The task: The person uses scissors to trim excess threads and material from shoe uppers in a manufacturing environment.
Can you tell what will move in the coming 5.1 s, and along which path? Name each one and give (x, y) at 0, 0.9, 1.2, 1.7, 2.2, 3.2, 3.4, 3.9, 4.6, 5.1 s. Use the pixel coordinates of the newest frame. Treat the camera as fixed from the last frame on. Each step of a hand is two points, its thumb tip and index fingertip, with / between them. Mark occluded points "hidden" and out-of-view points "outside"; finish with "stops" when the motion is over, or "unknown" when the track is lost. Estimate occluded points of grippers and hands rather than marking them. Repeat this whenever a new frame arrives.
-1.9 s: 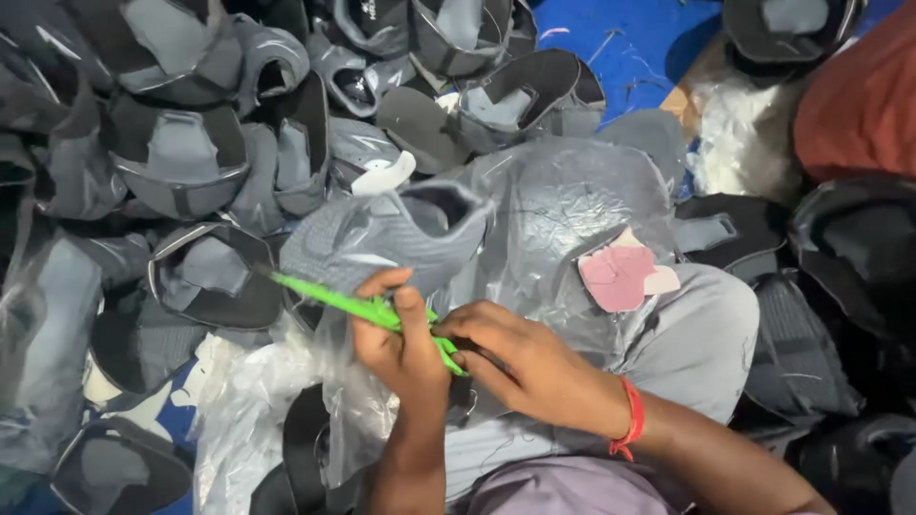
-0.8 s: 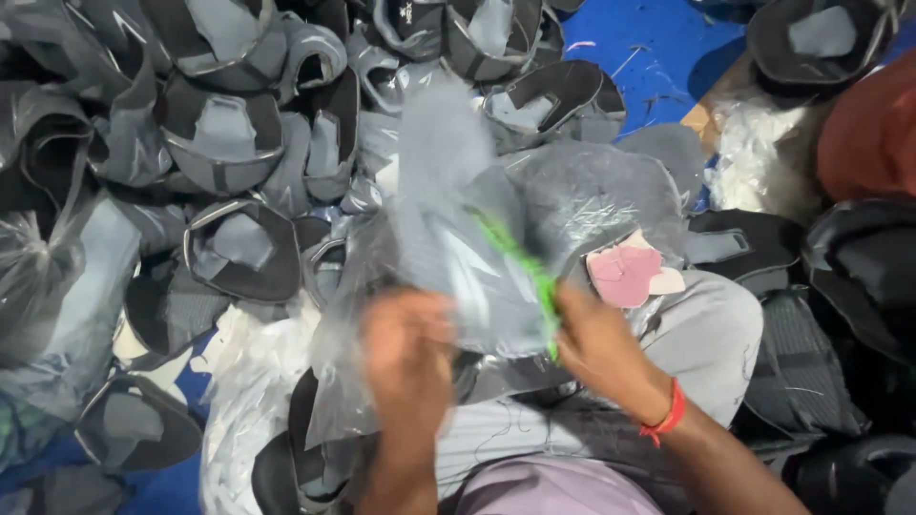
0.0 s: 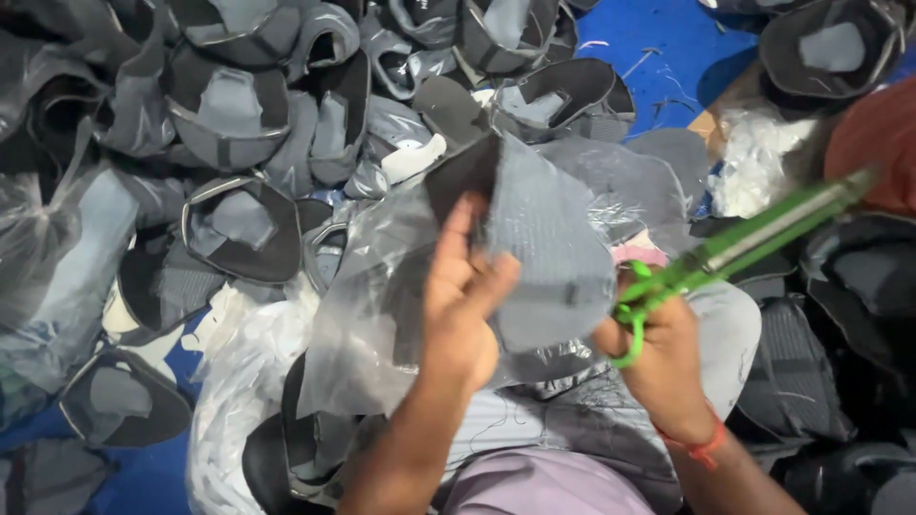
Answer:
green scissors: (690, 269) (747, 278) (741, 281) (642, 262) (750, 258) (596, 322) (595, 324) (603, 319) (583, 322) (582, 324)
grey shoe upper: (532, 243) (525, 250) (497, 250) (540, 328) (582, 249) (489, 258) (497, 261) (482, 244) (477, 219) (485, 221)
left hand: (491, 258)/(465, 203) (521, 294)/(510, 273) (484, 284)/(466, 257) (448, 208)/(492, 237) (462, 284)/(487, 254) (405, 267)/(417, 239) (416, 268)/(436, 244) (429, 279)/(434, 253) (508, 300)/(483, 269) (525, 304)/(512, 283)
right hand: (591, 327)/(611, 312) (612, 310)/(641, 297) (627, 314)/(651, 313) (593, 357)/(605, 324) (628, 283)/(662, 273) (595, 358)/(642, 354) (595, 357)/(646, 360) (597, 354)/(645, 357) (576, 365)/(627, 356) (573, 368)/(623, 365)

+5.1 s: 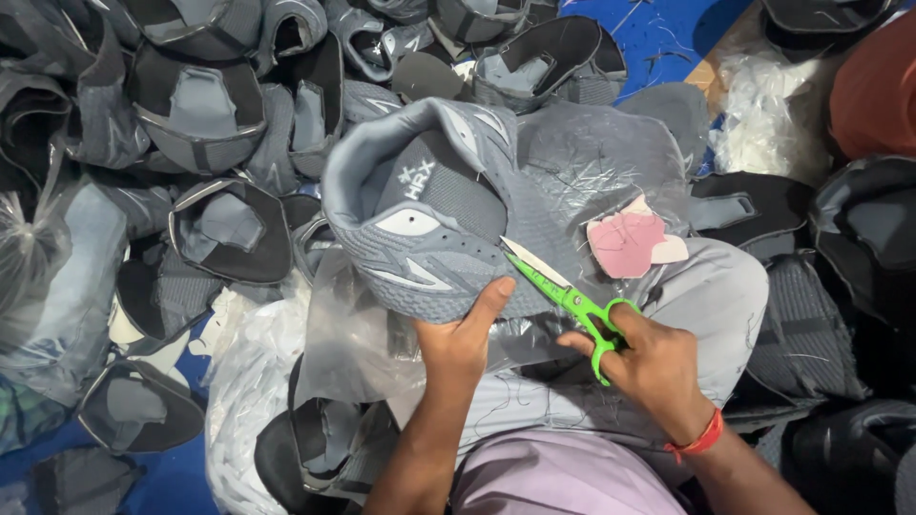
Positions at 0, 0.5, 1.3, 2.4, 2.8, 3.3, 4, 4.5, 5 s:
green scissors: (572, 299) (578, 311) (580, 286) (561, 298) (565, 295) (723, 209) (669, 223) (584, 297) (587, 287)
grey shoe upper: (437, 212) (460, 227) (470, 226) (475, 219) (469, 210) (565, 251) (557, 250) (461, 197) (460, 203)
left hand: (507, 285)/(491, 265) (460, 301)/(460, 276) (489, 304)/(484, 276) (524, 298)/(526, 287) (505, 287)/(502, 265) (510, 272)/(466, 220) (577, 335)/(573, 287) (461, 286)/(449, 260) (453, 284)/(433, 256)
right hand: (565, 345)/(616, 338) (582, 381)/(593, 363) (575, 352)/(577, 354) (544, 359)/(587, 349) (558, 365)/(574, 350) (610, 294)/(610, 224) (589, 300)/(590, 281) (575, 350)/(614, 337) (594, 323)/(640, 323)

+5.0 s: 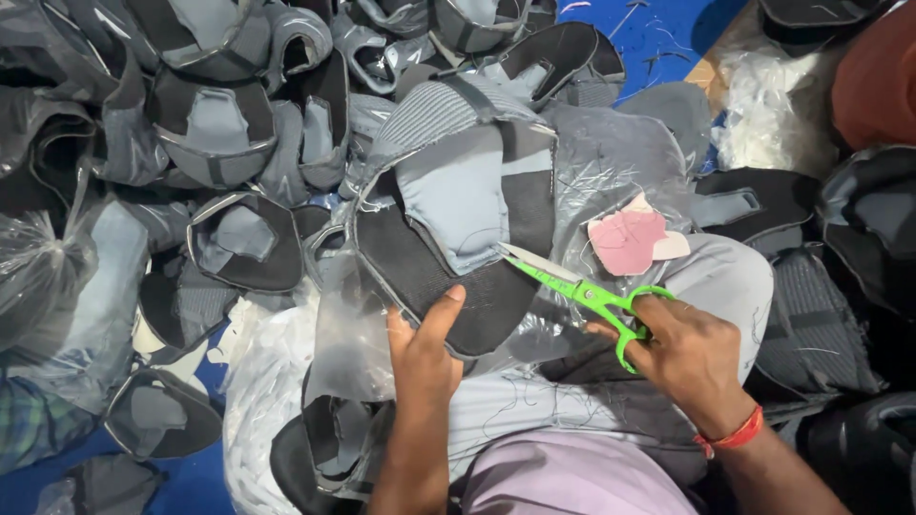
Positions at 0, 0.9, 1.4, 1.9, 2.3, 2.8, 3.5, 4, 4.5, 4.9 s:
green scissors: (587, 292) (588, 297) (577, 305) (581, 301) (620, 260) (591, 293) (565, 316) (551, 322) (651, 259) (669, 233)
grey shoe upper: (458, 215) (472, 224) (499, 225) (497, 227) (563, 240) (584, 226) (472, 202) (463, 194) (515, 215) (551, 259)
left hand: (453, 293)/(435, 266) (458, 300)/(443, 269) (475, 303)/(468, 276) (474, 298)/(469, 274) (515, 311)/(511, 282) (533, 303)/(523, 260) (461, 292)/(446, 267) (461, 290)/(442, 269) (473, 297)/(455, 261) (460, 277)/(456, 270)
right hand: (595, 327)/(641, 325) (600, 330)/(640, 321) (576, 351)/(621, 329) (583, 347)/(629, 336) (577, 292)/(596, 283) (561, 302)/(579, 296) (566, 375)/(612, 348) (552, 391)/(594, 354) (598, 332)/(617, 316) (597, 303)/(610, 301)

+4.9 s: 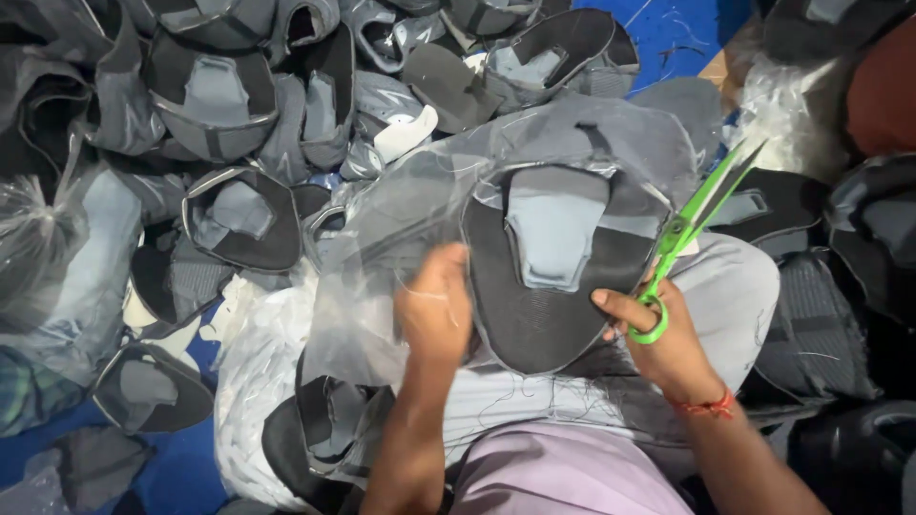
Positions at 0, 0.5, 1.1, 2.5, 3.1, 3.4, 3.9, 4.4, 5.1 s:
green scissors: (678, 232) (652, 259) (552, 304) (545, 294) (533, 319) (580, 331) (752, 228) (761, 207) (622, 263)
grey shoe upper: (558, 250) (549, 273) (556, 271) (560, 263) (559, 262) (548, 266) (568, 269) (562, 266) (473, 245)
left hand: (467, 262)/(463, 255) (509, 228)/(455, 187) (462, 221)/(469, 221) (478, 226)/(469, 233) (464, 224)/(470, 222) (486, 236)/(475, 229) (481, 263)/(504, 254) (475, 240)/(521, 282) (378, 230)/(442, 225)
right hand: (601, 297)/(614, 296) (582, 317)/(588, 308) (589, 348)/(578, 378) (600, 322)/(577, 368) (544, 370)/(571, 387) (600, 396)/(626, 377) (637, 276)/(649, 252) (650, 263)/(668, 238) (608, 330)/(649, 314)

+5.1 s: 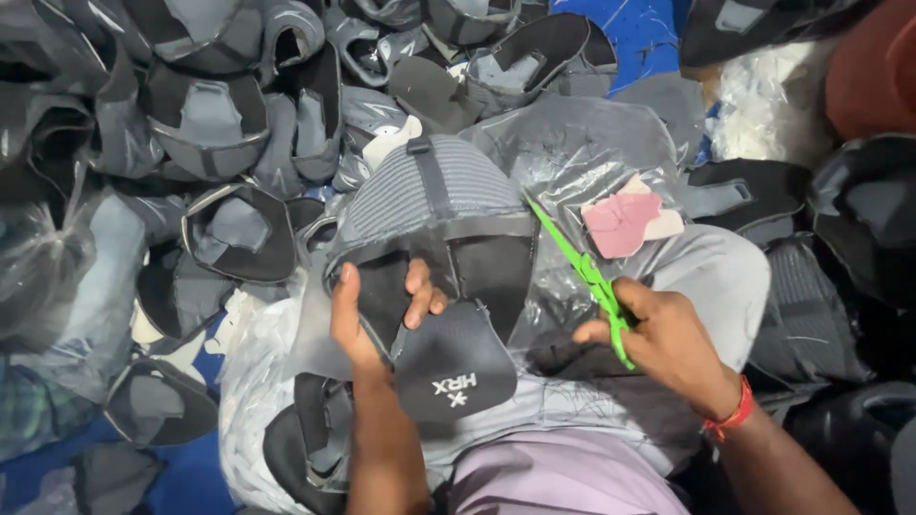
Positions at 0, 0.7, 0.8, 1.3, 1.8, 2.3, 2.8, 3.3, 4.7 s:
green scissors: (588, 270) (569, 267) (560, 250) (567, 236) (596, 154) (549, 165) (612, 151) (705, 131) (579, 131)
grey shoe upper: (437, 272) (346, 204) (329, 196) hidden hidden hidden hidden hidden hidden
grey shoe upper: (524, 61) (524, 61) (524, 61) (524, 61) (506, 60) (266, 62) (575, 197) (242, 185) (476, 194)
left hand: (341, 267)/(403, 256) (301, 263)/(341, 216) (362, 239)/(311, 219) (605, 174)/(549, 69) (463, 111)/(474, 80) (230, 81)/(219, 100) (502, 164)/(496, 145) (202, 189)/(235, 197) (433, 238)/(430, 213)
right hand: (581, 339)/(619, 318) (561, 334)/(582, 329) (553, 302)/(566, 315) (554, 268)/(564, 290) (576, 194)/(583, 220) (548, 212)/(553, 222) (539, 165)/(526, 156) (625, 132)/(618, 136) (524, 222)/(512, 181)

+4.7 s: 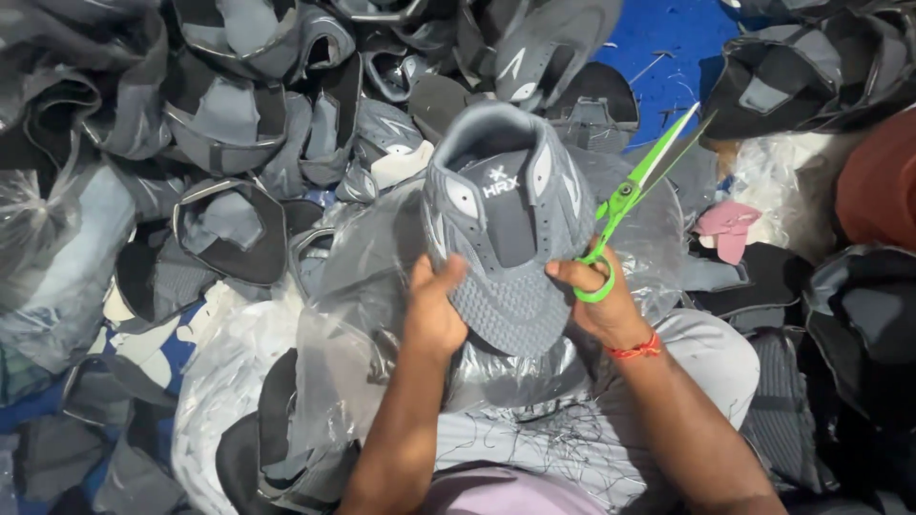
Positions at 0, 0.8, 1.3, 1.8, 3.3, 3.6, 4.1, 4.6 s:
green scissors: (625, 195) (492, 260) (492, 258) (493, 260) (625, 205) (663, 194) (597, 222) (494, 262)
grey shoe upper: (507, 229) (329, 210) (359, 225) (331, 216) (532, 231) (546, 207) (480, 226) (369, 176)
left hand: (456, 264)/(457, 237) (342, 259)/(321, 228) (344, 261)/(331, 225) (345, 255)/(337, 236) (560, 315)/(507, 247) (525, 345)/(517, 347) (481, 311)/(482, 294) (405, 276)/(386, 245)
right hand: (550, 270)/(546, 225) (496, 311)/(537, 283) (494, 302)/(534, 278) (497, 299)/(539, 278) (547, 269)/(555, 218) (581, 224)/(569, 207) (553, 284)/(538, 273) (491, 305)/(533, 284)

